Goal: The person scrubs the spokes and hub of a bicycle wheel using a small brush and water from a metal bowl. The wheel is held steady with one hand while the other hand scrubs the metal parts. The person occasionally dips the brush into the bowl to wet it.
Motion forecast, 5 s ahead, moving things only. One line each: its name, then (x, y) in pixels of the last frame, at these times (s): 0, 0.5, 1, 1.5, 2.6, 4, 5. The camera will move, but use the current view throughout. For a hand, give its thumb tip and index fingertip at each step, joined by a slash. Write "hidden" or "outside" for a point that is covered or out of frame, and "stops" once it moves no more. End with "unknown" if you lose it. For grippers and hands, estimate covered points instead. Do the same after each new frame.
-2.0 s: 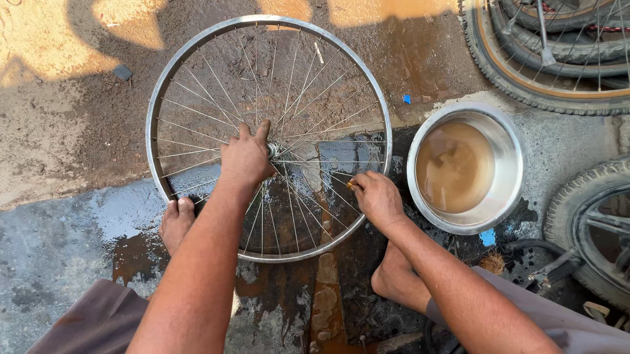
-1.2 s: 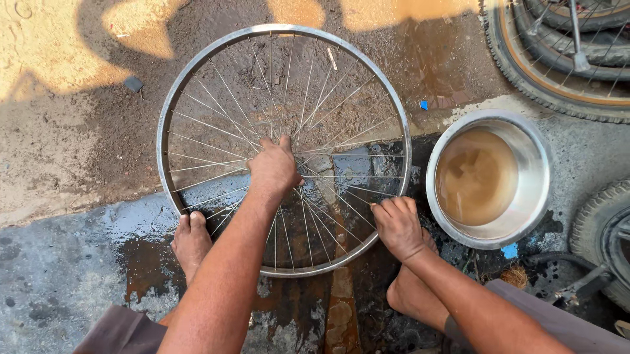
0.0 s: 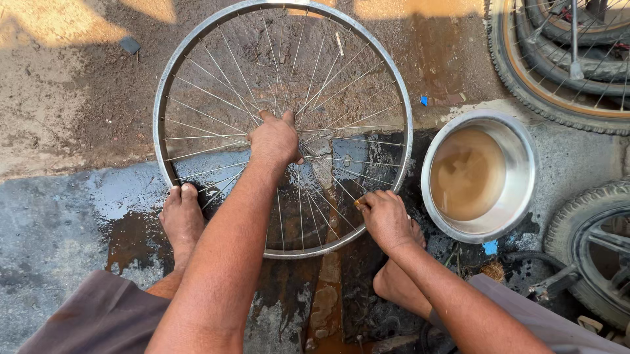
small brown scrubbing pad: (359, 203) (348, 194) (363, 206) (363, 209) (375, 175) (375, 171) (382, 174)
left hand: (303, 161)/(284, 117) (304, 163)/(284, 117) (305, 159)/(284, 120) (306, 166)/(286, 124) (313, 153)/(270, 124) stops
right hand: (361, 206)/(363, 202) (348, 197)/(348, 194) (364, 213)/(358, 200) (367, 214)/(361, 199) (385, 183)/(381, 177) (379, 176)/(379, 170) (374, 178)/(368, 172)

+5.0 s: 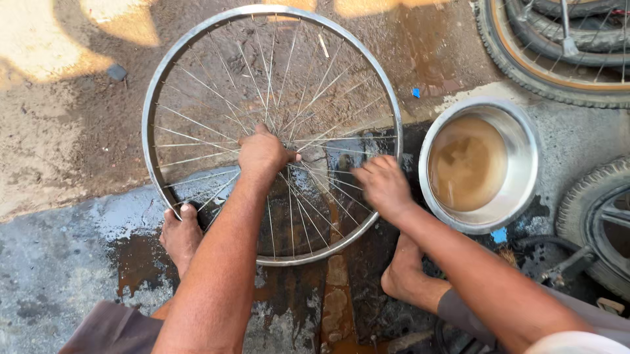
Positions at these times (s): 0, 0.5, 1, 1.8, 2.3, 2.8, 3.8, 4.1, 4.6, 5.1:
silver spoked bicycle wheel without tire: (272, 136) (273, 136) (274, 134) (312, 178) (297, 184) (297, 174) (281, 146) (282, 144) (276, 139) (269, 145)
small brown scrubbing pad: (372, 175) (375, 176) (362, 187) hidden hidden hidden (335, 172) (314, 163) (366, 188) (383, 186)
left hand: (301, 158)/(258, 133) (298, 158)/(256, 132) (301, 155)/(256, 127) (320, 187)/(283, 163) (310, 181)/(274, 157) (312, 188)/(274, 163) (304, 160)/(262, 136) (307, 163)/(264, 138) (301, 159)/(257, 134) (300, 157)/(259, 144)
right hand: (365, 179)/(358, 173) (374, 181)/(372, 178) (363, 192)/(365, 185) (355, 193)/(347, 181) (351, 194)/(346, 186) unknown

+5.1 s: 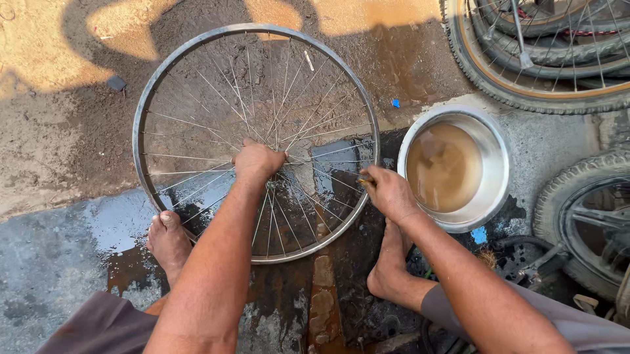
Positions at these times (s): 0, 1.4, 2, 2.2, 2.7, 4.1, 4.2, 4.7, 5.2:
silver spoked bicycle wheel without tire: (257, 144) (231, 56) (296, 147) (332, 159) (304, 150) outside outside outside (244, 166)
small brown scrubbing pad: (364, 179) (338, 173) (367, 175) (423, 168) hidden (308, 277) (310, 255) (310, 192) (329, 191)
left hand: (286, 154)/(247, 143) (282, 160)/(246, 147) (282, 163)/(247, 150) (282, 166)/(249, 147) (269, 180)/(267, 184) (300, 273)/(301, 273) (304, 251)/(308, 251) (305, 185)/(308, 193) (264, 182)/(249, 174)
right hand: (366, 184)/(369, 175) (341, 182)/(336, 172) (367, 176)/(370, 169) (421, 167)/(423, 160) (457, 174)/(451, 174) (308, 284)/(299, 268) (319, 258)/(308, 245) (346, 206)/(325, 189) (326, 188)/(324, 184)

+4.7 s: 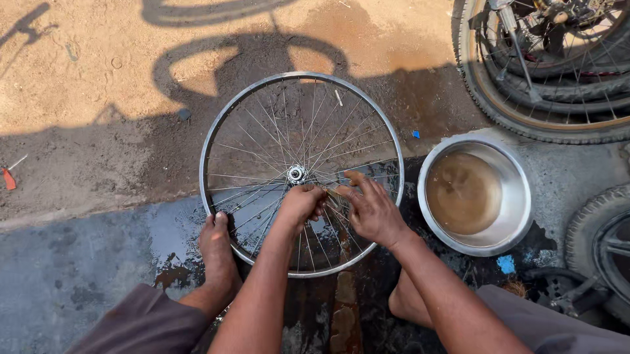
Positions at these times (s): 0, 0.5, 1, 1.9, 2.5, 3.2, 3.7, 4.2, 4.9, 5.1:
silver spoked bicycle wheel without tire: (301, 174) (296, 159) (296, 153) (301, 153) (300, 154) (299, 153) (301, 155) (302, 155) (299, 162) (299, 163)
small brown scrubbing pad: (326, 193) (344, 196) (316, 179) (310, 179) (312, 181) (316, 180) (319, 179) (323, 181) (351, 182) (341, 178)
left hand: (322, 189)/(325, 196) (288, 185)/(275, 178) (298, 192)/(290, 137) (300, 191)/(294, 136) (299, 191)/(294, 137) (300, 193)/(294, 138) (300, 194)/(294, 138) (300, 194)/(294, 138) (307, 192)/(281, 149) (309, 193)/(280, 166)
right hand: (355, 205)/(337, 187) (340, 192)/(340, 190) (322, 185)/(316, 176) (310, 181)/(310, 175) (314, 187)/(312, 178) (320, 187)/(316, 180) (318, 180)/(318, 177) (319, 184)/(321, 180) (346, 184)/(347, 180) (341, 178)/(341, 175)

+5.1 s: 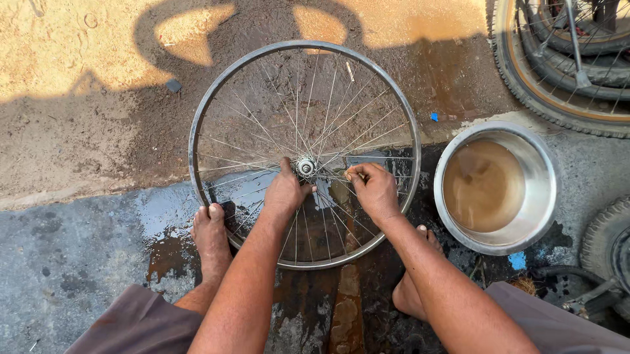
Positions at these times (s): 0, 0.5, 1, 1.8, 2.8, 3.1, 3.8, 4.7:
small brown scrubbing pad: (351, 175) (337, 170) (329, 168) (335, 180) (353, 179) (348, 178) (337, 175) (334, 173)
left hand: (314, 188)/(282, 158) (312, 192)/(276, 159) (308, 191)/(275, 160) (307, 190)/(275, 161) (307, 191)/(275, 161) (307, 191)/(275, 161) (300, 190)/(273, 143) (308, 193)/(296, 124)
right hand: (351, 175)/(351, 172) (332, 170)/(335, 167) (329, 165)/(333, 165) (334, 177)/(330, 169) (350, 180)/(350, 175) (348, 180)/(348, 177) (333, 172)/(335, 169) (331, 171)/(332, 166)

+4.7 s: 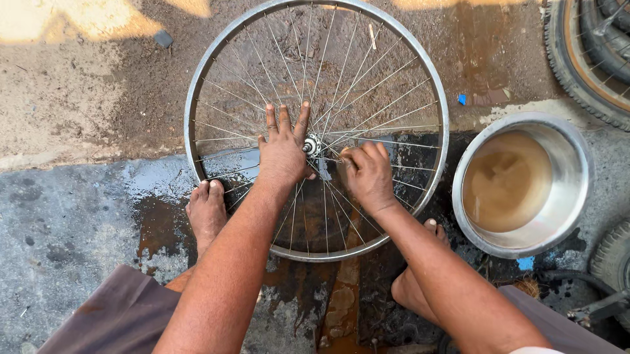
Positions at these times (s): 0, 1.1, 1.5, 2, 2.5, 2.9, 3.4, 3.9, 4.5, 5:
small brown scrubbing pad: (344, 163) (338, 166) (351, 165) (367, 163) (351, 170) (336, 161) (356, 161) (328, 168) (377, 171) (347, 176)
left hand: (313, 182)/(306, 105) (313, 183)/(305, 108) (315, 182)/(305, 106) (332, 177)/(276, 123) (330, 178)/(286, 127) (331, 178)/(287, 128) (329, 181)/(284, 129) (322, 190)/(291, 133) (322, 183)/(286, 133) (327, 180)/(275, 138)
right hand: (341, 160)/(342, 155) (339, 171)/(335, 161) (341, 170)/(335, 161) (360, 163)/(364, 160) (353, 164)/(353, 157) (344, 158)/(344, 151) (349, 162)/(352, 161) (342, 175)/(339, 163) (372, 170)/(374, 165) (349, 176)/(351, 173)

